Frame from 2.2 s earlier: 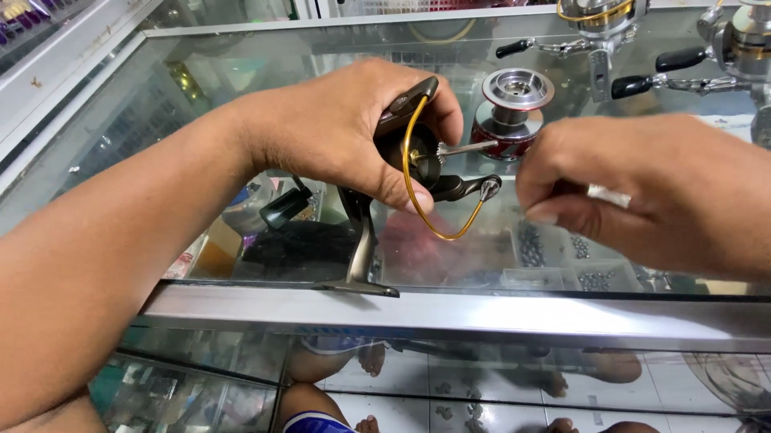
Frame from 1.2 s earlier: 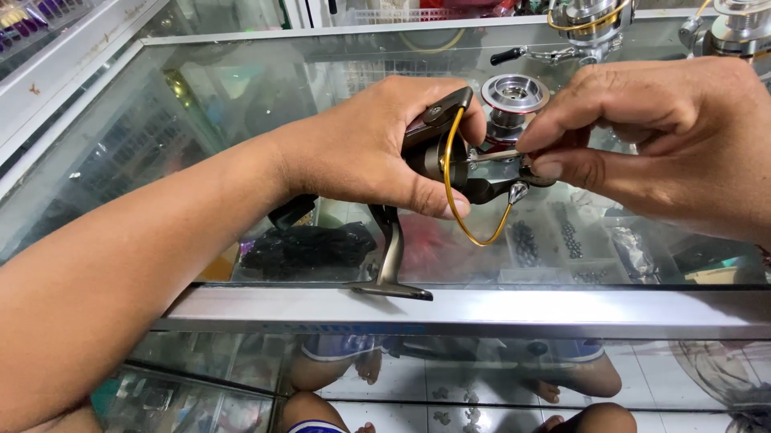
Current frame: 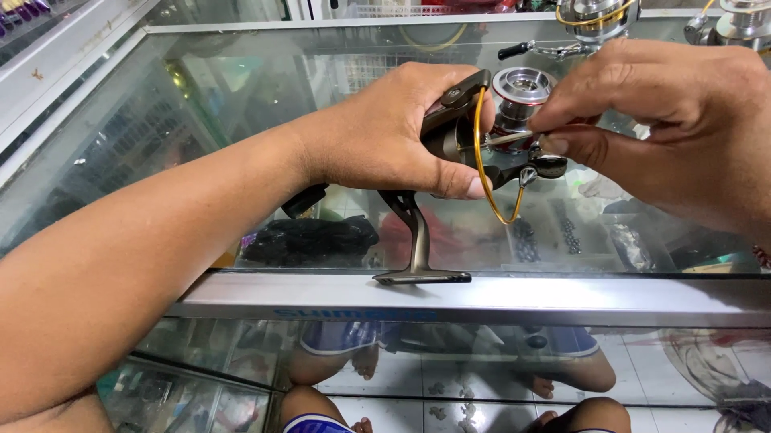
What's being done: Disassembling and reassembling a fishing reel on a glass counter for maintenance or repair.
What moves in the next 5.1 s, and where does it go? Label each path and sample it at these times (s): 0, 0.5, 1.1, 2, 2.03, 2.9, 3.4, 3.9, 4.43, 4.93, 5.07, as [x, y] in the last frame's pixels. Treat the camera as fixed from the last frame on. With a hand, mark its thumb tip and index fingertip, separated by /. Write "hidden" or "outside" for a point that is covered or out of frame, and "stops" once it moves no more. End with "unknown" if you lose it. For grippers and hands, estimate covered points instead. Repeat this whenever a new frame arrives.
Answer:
red and silver spool: [519, 101] [519, 101] [519, 101] [562, 93] [562, 95] [543, 126] [546, 111] [563, 102] [555, 105] [527, 116] [525, 120]
left hand: [480, 191]/[475, 135] [485, 190]/[476, 137] [484, 191]/[478, 140] [512, 170]/[470, 121] [513, 170]/[469, 122] [502, 180]/[493, 127] [468, 176]/[464, 122] [489, 185]/[506, 84] [481, 178]/[498, 71] [468, 181]/[494, 58] [467, 185]/[497, 59]
right hand: [537, 133]/[538, 120] [525, 133]/[522, 134] [553, 85]/[543, 41] [590, 30]/[543, 43] [587, 35]/[538, 50] [555, 128]/[520, 88] [565, 110]/[531, 73] [600, 92]/[534, 56] [580, 86]/[536, 50] [558, 141]/[535, 60] [567, 170]/[547, 55]

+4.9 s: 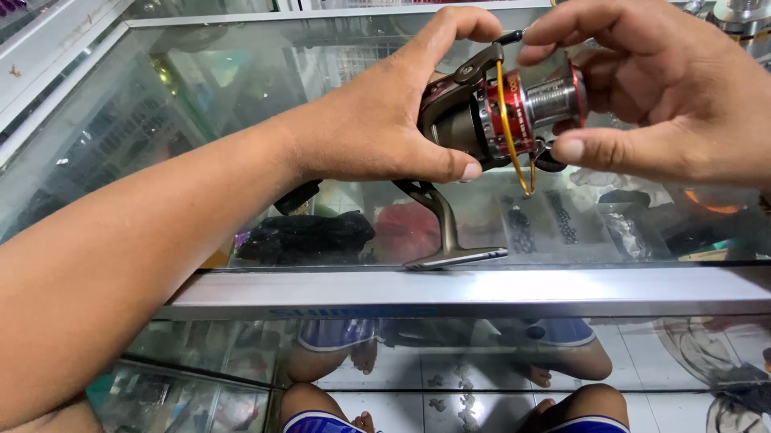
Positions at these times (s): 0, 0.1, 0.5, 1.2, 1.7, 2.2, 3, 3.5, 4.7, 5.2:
dark spinning reel body with gold bail: [453, 130] [449, 130] [444, 129] [442, 130] [439, 131] [435, 135] [419, 139] [433, 130] stops
red and silver spool: [531, 106] [529, 110] [513, 117] [504, 121] [503, 119] [499, 128] [487, 135] [492, 117] [490, 123] [492, 123]
dark drag knob: [552, 160] [552, 160] [552, 160] [552, 160] [552, 160] [550, 154] [549, 148] [577, 76] [541, 106] [546, 107]
left hand: [471, 175]/[497, 46] [470, 179]/[500, 46] [469, 183]/[507, 69] [466, 186]/[502, 92] [466, 186]/[490, 107] [465, 191]/[494, 113] [452, 202]/[466, 121] [472, 176]/[456, 103] [465, 186]/[449, 110] [465, 188]/[445, 112]
right hand: [564, 131]/[539, 47] [573, 161]/[552, 41] [558, 146]/[535, 56] [560, 166]/[540, 60] [536, 148]/[539, 78] [547, 163]/[528, 69] [557, 170]/[542, 137] [586, 105]/[563, 44] [548, 113]/[556, 95] [563, 117]/[561, 96]

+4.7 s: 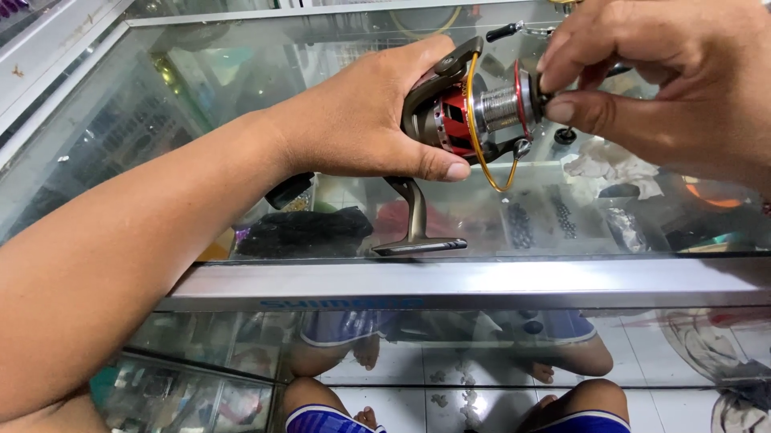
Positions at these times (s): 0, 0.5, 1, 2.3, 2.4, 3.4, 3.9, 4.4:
right hand: [546, 102]/[554, 84] [562, 106]/[559, 85] [559, 113]/[558, 74] [547, 114]/[563, 93] [549, 72]/[585, 129] [579, 96]/[564, 73] [575, 76]/[594, 111] [618, 173]/[679, 175]

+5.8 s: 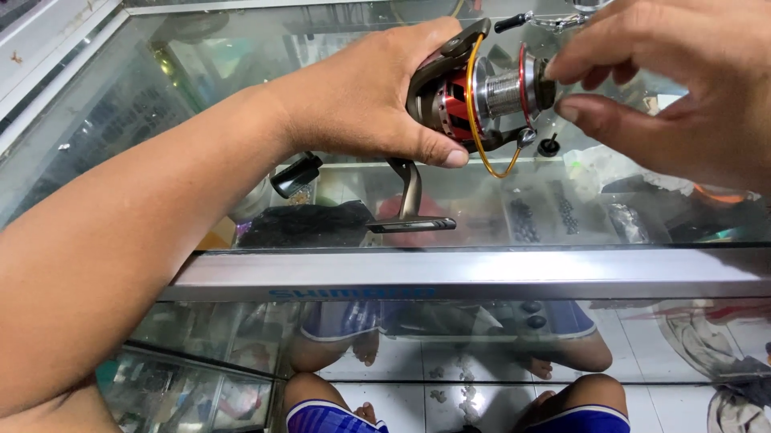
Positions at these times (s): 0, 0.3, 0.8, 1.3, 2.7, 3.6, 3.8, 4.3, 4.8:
dark drag knob: [545, 85] [544, 83] [541, 83] [544, 84] [541, 81] [537, 84] [537, 79] [535, 73] [537, 79]
left hand: [462, 167]/[466, 80] [464, 164]/[469, 75] [462, 164]/[466, 77] [465, 168]/[457, 85] [461, 168]/[456, 82] [460, 165]/[462, 76] [461, 161]/[456, 78] [457, 153]/[459, 69] [460, 150]/[464, 69]
right hand: [564, 99]/[562, 59] [552, 80]/[563, 57] [554, 91]/[553, 66] [559, 112]/[550, 96] [542, 143]/[547, 144] [553, 89]/[550, 75] [571, 109]/[549, 110] [546, 113]/[543, 87] [553, 106]/[549, 72]

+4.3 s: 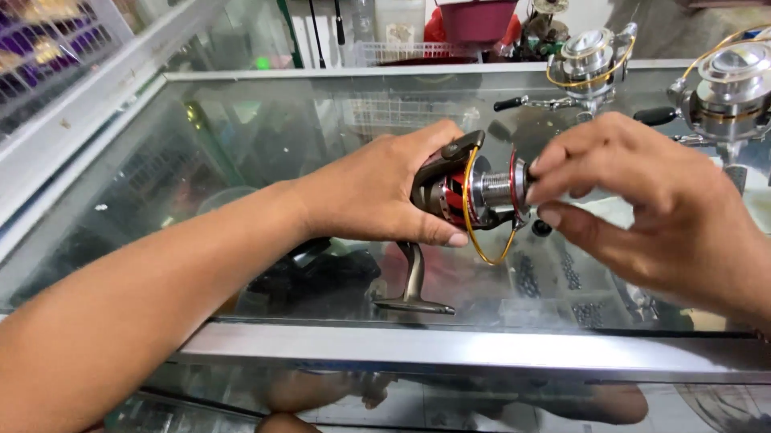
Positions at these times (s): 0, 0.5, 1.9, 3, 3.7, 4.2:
right hand: [541, 216]/[537, 197] [546, 210]/[543, 177] [563, 208]/[548, 186] [570, 213]/[542, 200] [569, 202]/[547, 180] [573, 200]/[544, 160]

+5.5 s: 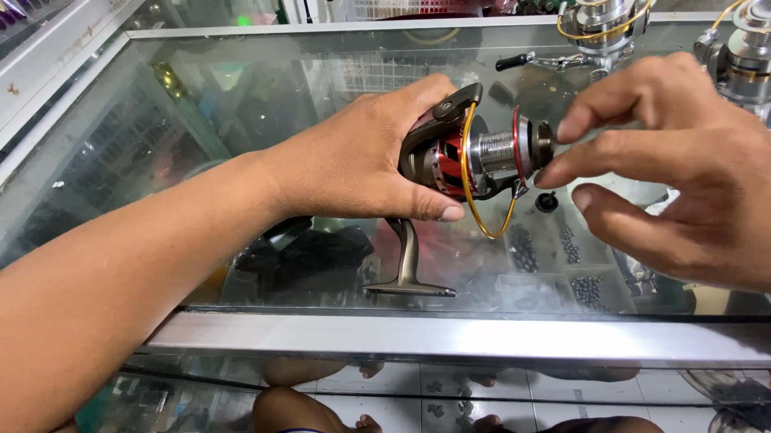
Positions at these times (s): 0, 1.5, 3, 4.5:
right hand: [577, 190]/[546, 182] [581, 207]/[534, 165] [532, 170]/[537, 112] [571, 142]/[556, 138]

